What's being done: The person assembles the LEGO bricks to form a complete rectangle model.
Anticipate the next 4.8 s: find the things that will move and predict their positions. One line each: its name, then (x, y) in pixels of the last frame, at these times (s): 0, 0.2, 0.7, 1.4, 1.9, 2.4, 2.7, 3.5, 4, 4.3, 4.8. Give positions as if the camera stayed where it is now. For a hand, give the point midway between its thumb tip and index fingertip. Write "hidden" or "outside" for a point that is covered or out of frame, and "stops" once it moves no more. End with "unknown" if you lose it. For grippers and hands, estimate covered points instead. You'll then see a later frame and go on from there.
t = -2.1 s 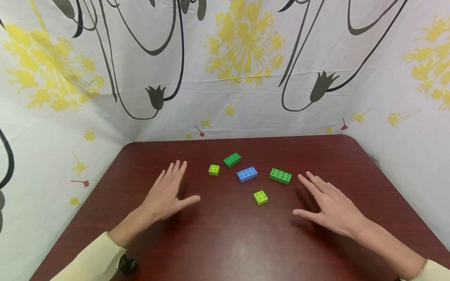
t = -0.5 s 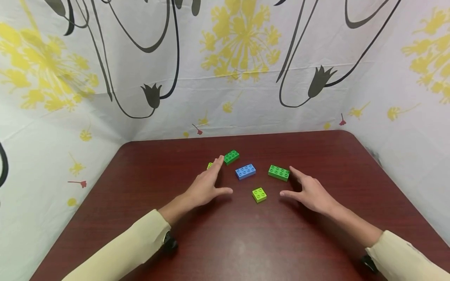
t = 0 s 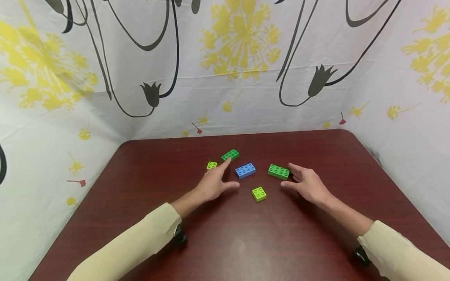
blue 2x4 LEGO brick: (245, 170) (245, 170) (245, 170) (246, 170) (245, 170) (245, 170) (243, 168) (237, 168) (235, 179) (233, 184) (232, 192)
light green 2x4 LEGO brick: (278, 172) (278, 172) (278, 172) (279, 171) (278, 171) (279, 170) (277, 168) (269, 170) (262, 178) (258, 185) (255, 194)
left hand: (239, 170) (241, 170) (244, 167) (246, 168) (246, 168) (246, 168) (244, 166) (237, 167) (235, 178) (233, 183) (231, 190)
right hand: (289, 173) (289, 171) (289, 170) (289, 171) (289, 171) (289, 170) (288, 168) (281, 169) (273, 178) (269, 184) (266, 193)

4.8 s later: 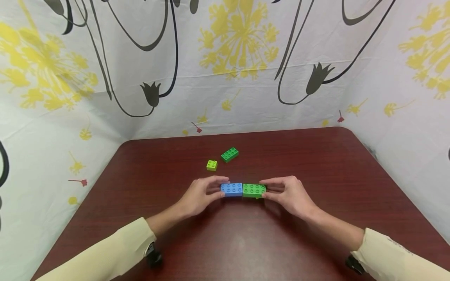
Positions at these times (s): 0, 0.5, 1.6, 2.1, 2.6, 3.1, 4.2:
blue 2x4 LEGO brick: (231, 190) (230, 198) hidden (231, 200) stops
light green 2x4 LEGO brick: (254, 190) (252, 199) stops
right hand: (265, 190) (262, 199) stops

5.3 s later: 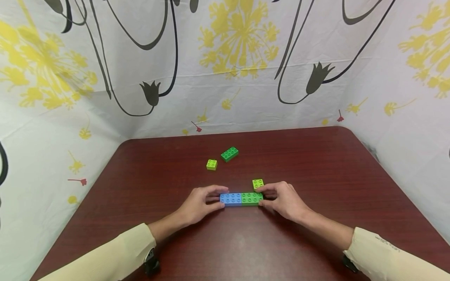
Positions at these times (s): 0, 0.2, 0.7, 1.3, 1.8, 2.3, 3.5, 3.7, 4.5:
left hand: (230, 198) (230, 197) (225, 184) (223, 160) (227, 152) (228, 153) stops

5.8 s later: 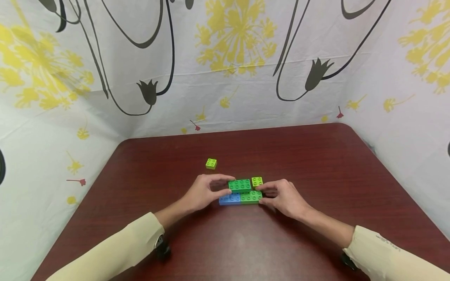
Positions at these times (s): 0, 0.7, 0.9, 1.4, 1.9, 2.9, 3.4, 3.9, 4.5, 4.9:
right hand: (262, 196) (262, 196) (262, 196) (262, 196) (262, 196) (261, 196) (256, 191) (252, 192) stops

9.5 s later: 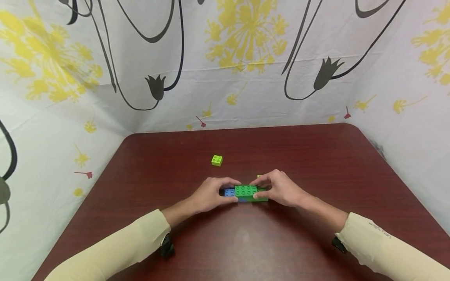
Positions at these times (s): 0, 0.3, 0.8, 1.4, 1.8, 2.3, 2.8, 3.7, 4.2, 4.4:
lime 2x2 LEGO brick: (217, 160) (217, 160) (217, 160) (217, 160) (217, 160) (218, 161) (217, 164) (225, 180) (229, 187) (229, 189)
left hand: (244, 192) (238, 181) (225, 158) (221, 156) (222, 157) (222, 159) (221, 164) (230, 180) (233, 187) (233, 189)

